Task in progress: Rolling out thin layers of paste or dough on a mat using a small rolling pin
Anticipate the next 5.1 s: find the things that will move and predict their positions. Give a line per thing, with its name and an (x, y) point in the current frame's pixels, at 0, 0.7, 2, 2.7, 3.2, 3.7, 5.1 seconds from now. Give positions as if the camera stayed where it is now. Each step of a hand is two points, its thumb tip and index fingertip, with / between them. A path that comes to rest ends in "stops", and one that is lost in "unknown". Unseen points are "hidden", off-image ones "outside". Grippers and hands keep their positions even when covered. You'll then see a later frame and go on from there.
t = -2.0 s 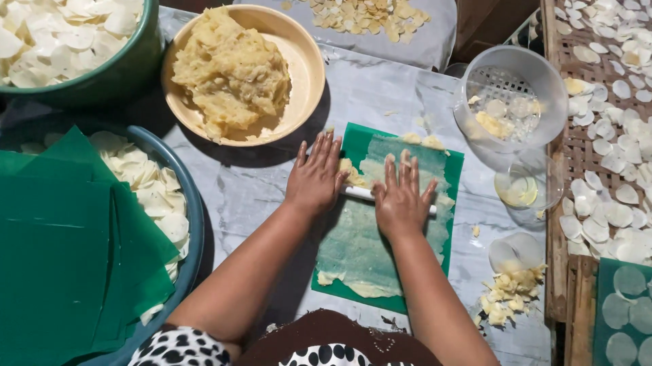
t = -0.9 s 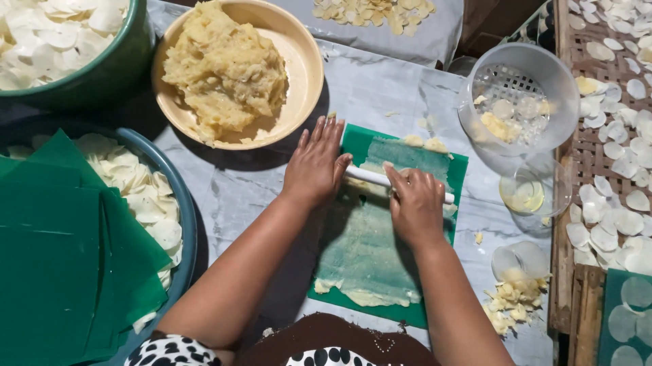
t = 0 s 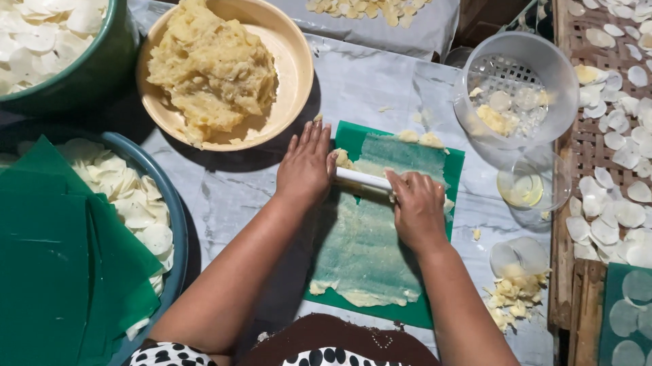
small white rolling pin: (369, 181) (360, 196) (353, 204) (357, 204) (357, 205) (357, 184) (359, 203)
small scrap of dough: hidden hidden hidden (425, 236) (501, 305) hidden hidden
left hand: (336, 154)/(328, 126) (334, 190)/(326, 156) (328, 198)/(324, 166) (328, 195)/(322, 164) (327, 197)/(321, 164) (342, 151)/(330, 123) (332, 198)/(324, 163)
right hand: (398, 201)/(388, 176) (373, 219)/(387, 188) (361, 192)/(366, 187) (427, 238)/(427, 234) (494, 307)/(496, 297) (421, 197)/(425, 184) (370, 224)/(384, 192)

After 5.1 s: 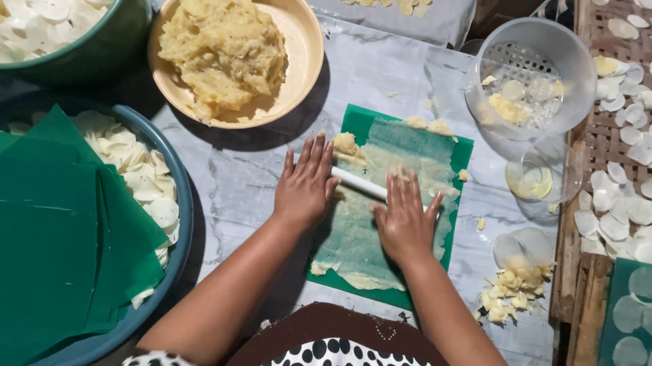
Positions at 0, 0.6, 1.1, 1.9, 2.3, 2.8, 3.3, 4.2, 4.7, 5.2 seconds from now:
small white rolling pin: (365, 186) (362, 185) (357, 204) (355, 198) (351, 232) (347, 264) (346, 288) (366, 183) (368, 154) (367, 160)
left hand: (338, 180)/(331, 144) (328, 177)/(318, 150) (328, 190)/(320, 155) (329, 158)/(322, 129) (324, 224)/(317, 187) (320, 246)/(315, 210) (316, 268)/(310, 229) (340, 181)/(332, 148) (361, 127)/(346, 89) (356, 149)/(340, 112)
right hand: (375, 207)/(390, 176) (387, 203)/(381, 188) (380, 211)/(384, 182) (392, 178)/(402, 154) (372, 246)/(392, 215) (374, 270)/(390, 241) (374, 298)/(388, 266) (383, 203)/(402, 174) (390, 137)/(412, 116) (393, 158)/(414, 133)

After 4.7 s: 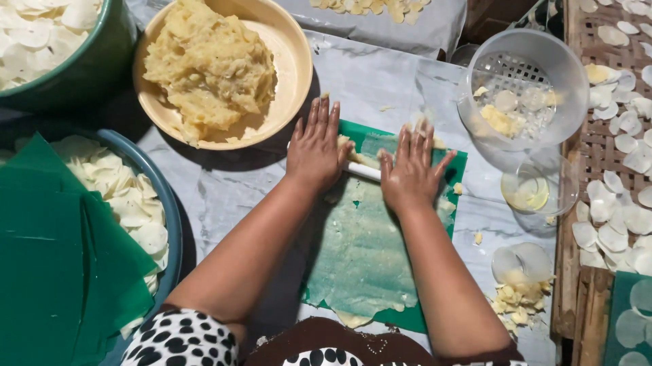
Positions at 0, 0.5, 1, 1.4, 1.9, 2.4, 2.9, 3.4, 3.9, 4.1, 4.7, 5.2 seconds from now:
small white rolling pin: (362, 170) (361, 176) (358, 190) (354, 202) (356, 190) (365, 159) (362, 158) (364, 152) (367, 147) (364, 146) stops
left hand: (353, 143)/(336, 105) (349, 166)/(332, 129) (339, 199)/(324, 157) (330, 229)/(317, 185) (333, 203)/(321, 163) (354, 133)/(339, 101) (341, 140)/(336, 105) (351, 127)/(340, 96) (351, 126)/(342, 92) (354, 128)/(346, 96) (354, 123)/(341, 92) (359, 121)/(342, 90)
right hand: (383, 152)/(405, 130) (386, 173)/(408, 147) (379, 204)/(396, 174) (372, 242)/(390, 209) (369, 218)/(390, 185) (381, 142)/(404, 113) (390, 182)/(386, 159) (382, 148)/(398, 121) (388, 165)/(382, 141) (383, 165)/(378, 141) (374, 146)/(394, 122) (374, 139)/(396, 115)

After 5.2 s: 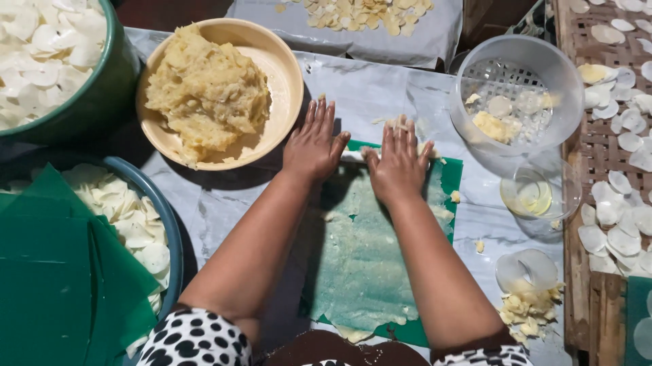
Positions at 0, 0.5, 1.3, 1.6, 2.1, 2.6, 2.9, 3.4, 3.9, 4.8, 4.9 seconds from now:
small white rolling pin: (354, 156) (354, 165) (357, 170) (360, 146) (364, 157) (364, 166) (361, 167) (353, 152) (335, 230) (344, 237) (341, 245)
lump of yellow dough: (328, 152) (328, 152) (328, 152) (328, 152) (328, 152) (328, 152) (324, 125) (426, 122) (425, 292) (449, 305) (449, 305)
left hand: (349, 134)/(332, 105) (340, 158)/(326, 121) (319, 171)/(321, 143) (341, 125)/(330, 97) (331, 149)/(320, 117) (323, 172)/(318, 142) (319, 173)/(318, 155) (292, 180)/(301, 160) (274, 259)/(284, 241) (297, 277)/(296, 264) (296, 286)/(295, 272)
right hand: (366, 150)/(387, 126) (360, 179)/(385, 147) (345, 180)/(349, 151) (345, 121)/(365, 99) (352, 147)/(371, 120) (355, 172)/(369, 144) (335, 137)/(336, 122) (447, 122)/(447, 124) (425, 288)/(442, 286) (458, 224)/(457, 208) (448, 215)/(443, 203)

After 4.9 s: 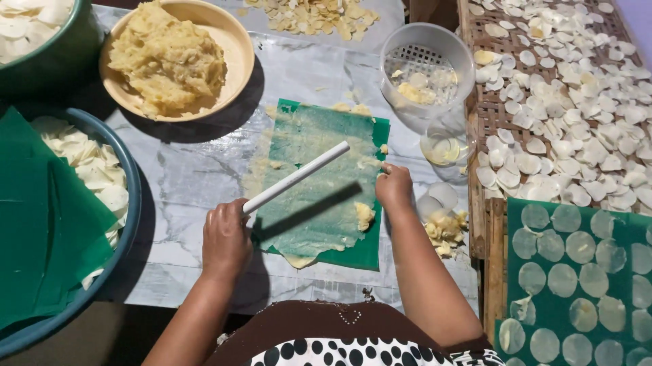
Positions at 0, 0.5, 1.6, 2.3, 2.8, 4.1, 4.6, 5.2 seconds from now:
small white rolling pin: (287, 182) (332, 210) (358, 206) (362, 217) (362, 215) (359, 200) (360, 207) (354, 220)
left hand: (248, 218)/(246, 204) (306, 215)/(312, 202) (343, 190)/(338, 164) (338, 208)/(335, 178) (341, 198)/(337, 170) (339, 181)/(334, 155) (340, 186)/(336, 161) (338, 209)/(331, 182)
right hand: (385, 175)/(381, 166) (374, 212)/(372, 193) (395, 226)/(386, 204) (373, 237)/(391, 211) (376, 226)/(390, 201) (388, 219)/(387, 196) (374, 216)/(389, 192) (386, 240)/(377, 220)

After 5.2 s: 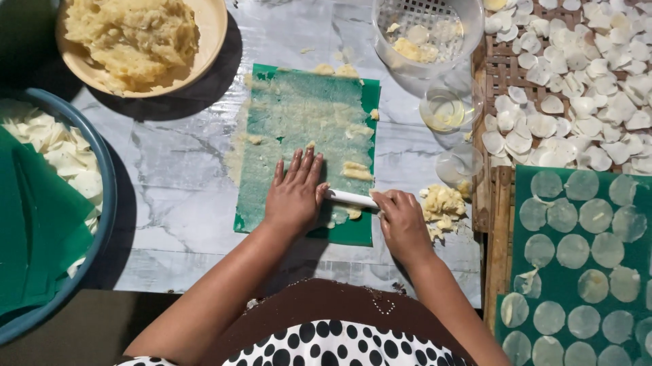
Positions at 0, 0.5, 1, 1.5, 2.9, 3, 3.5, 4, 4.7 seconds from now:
small white rolling pin: (346, 197) (347, 194) (349, 187) (344, 192) (345, 184) (347, 179) (345, 190) (341, 194) (336, 214)
left hand: (328, 186)/(321, 157) (328, 165)/(316, 137) (331, 159)/(318, 129) (326, 166)/(316, 139) (325, 171)/(316, 143) (326, 155)/(313, 121) (320, 156)/(303, 118) (315, 170)/(300, 139) (313, 210)/(307, 178)
right hand: (382, 216)/(372, 196) (369, 186)/(382, 163) (368, 169)/(388, 146) (366, 184)/(382, 158) (373, 183)/(382, 162) (374, 165)/(386, 144) (377, 172)/(391, 150) (371, 181)/(383, 158) (367, 232)/(373, 207)

